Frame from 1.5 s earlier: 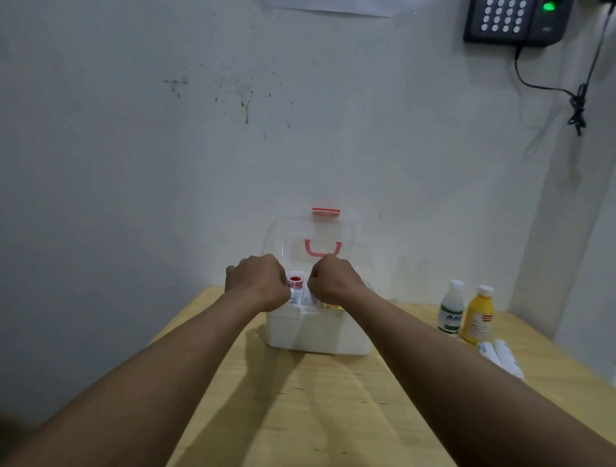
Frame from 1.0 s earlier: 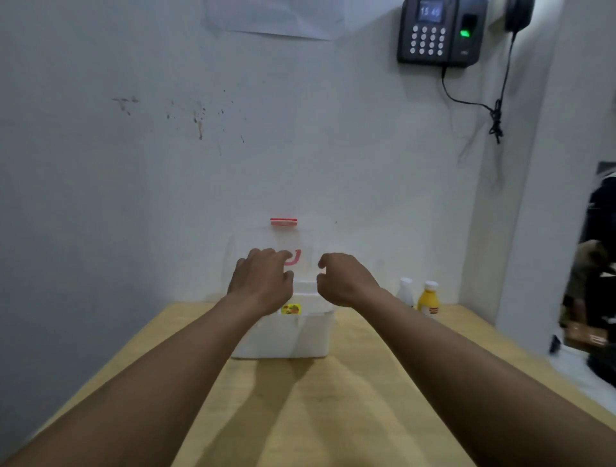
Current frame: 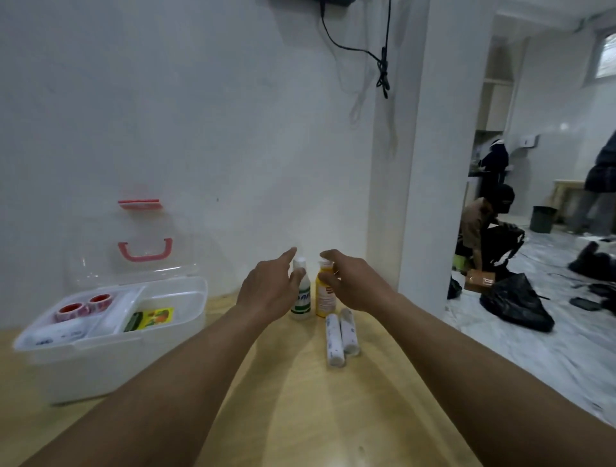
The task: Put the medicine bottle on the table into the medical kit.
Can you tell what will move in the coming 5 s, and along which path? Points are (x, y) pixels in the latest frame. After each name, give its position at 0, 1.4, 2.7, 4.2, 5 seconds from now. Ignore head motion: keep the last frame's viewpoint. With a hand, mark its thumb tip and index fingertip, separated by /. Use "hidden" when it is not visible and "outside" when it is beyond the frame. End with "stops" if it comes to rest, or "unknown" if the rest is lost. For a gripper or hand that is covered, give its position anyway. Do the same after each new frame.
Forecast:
white bottle with green label: (301, 293) (276, 271) (179, 297) hidden hidden
yellow bottle with white cap: (325, 292) (317, 265) (196, 255) (182, 303) (185, 303)
left hand: (301, 265)/(293, 244) (278, 240)/(279, 226) (181, 270)/(182, 251) (123, 283)/(142, 258) (211, 240)/(214, 225)
right hand: (323, 271)/(323, 254) (317, 234)/(317, 227) (192, 222)/(197, 213) (175, 296)/(179, 280) (267, 258)/(263, 243)

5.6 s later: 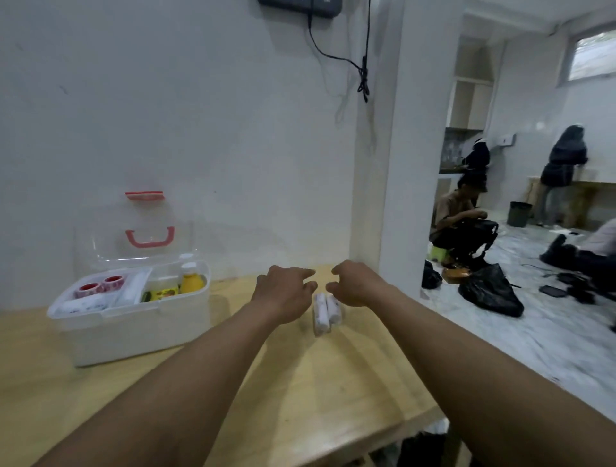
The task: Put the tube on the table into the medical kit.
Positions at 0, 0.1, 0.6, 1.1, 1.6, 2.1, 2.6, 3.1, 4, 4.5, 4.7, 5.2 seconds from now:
white tube-shaped roll: (321, 313) (321, 313) (320, 321) (305, 304) (265, 268) (177, 245) (152, 264) (154, 271) (171, 283) (178, 289) stops
white tube-shaped roll: (333, 308) (333, 308) (340, 312) (350, 308) (306, 271) (225, 248) (185, 264) (189, 280) (198, 285) stops
left hand: (313, 280)/(313, 269) (316, 287)/(320, 281) (322, 296)/(320, 299) (308, 287)/(297, 299) (266, 250)/(261, 244) (177, 236)/(181, 212) (152, 252)/(150, 232) (156, 262)/(149, 240) (175, 278)/(172, 262) (158, 277)/(181, 278) (156, 276)/(180, 274) (157, 247)/(167, 241)
right hand: (328, 282)/(335, 272) (328, 289)/(337, 279) (343, 296)/(332, 298) (342, 303)/(348, 297) (300, 258)/(297, 240) (224, 241)/(225, 215) (184, 254)/(182, 237) (188, 271)/(184, 268) (200, 273)/(194, 276) (215, 272)/(194, 279) (215, 270)/(195, 277) (194, 246)/(196, 240)

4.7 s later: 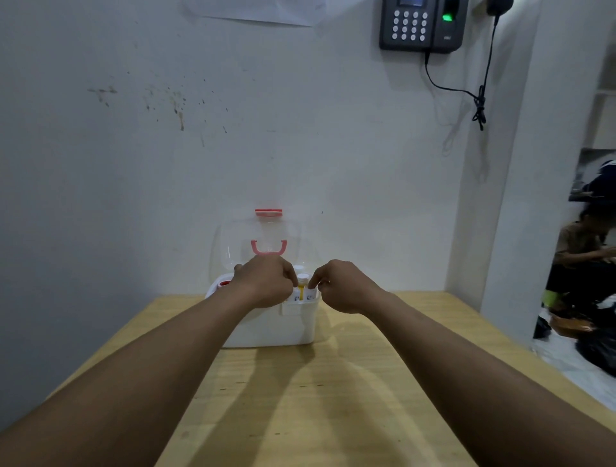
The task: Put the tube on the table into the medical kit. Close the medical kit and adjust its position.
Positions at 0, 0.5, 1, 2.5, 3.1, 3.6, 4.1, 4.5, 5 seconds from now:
white first aid kit with clear lid and red latch: (268, 318) (268, 318) (268, 318) (261, 312) (261, 313) (261, 309) (262, 309) (298, 294) (327, 285)
yellow bottle with white cap: (301, 290) (301, 290) (301, 290) (297, 292) (299, 289) (300, 287) (300, 290) (316, 285) (335, 279)
left hand: (283, 282)/(299, 283) (286, 258)/(291, 254) (246, 218)/(240, 196) (234, 278)/(239, 279) (253, 310)/(235, 277) (252, 310)/(235, 276) (242, 328)/(222, 273) (279, 309)/(259, 261) (310, 301)/(292, 255)
right hand: (328, 284)/(310, 287) (313, 261)/(312, 255) (293, 217)/(306, 203) (302, 279)/(300, 272) (269, 301)/(296, 274) (274, 314)/(296, 273) (292, 322)/(304, 271) (325, 304)/(335, 259) (350, 298)/(358, 257)

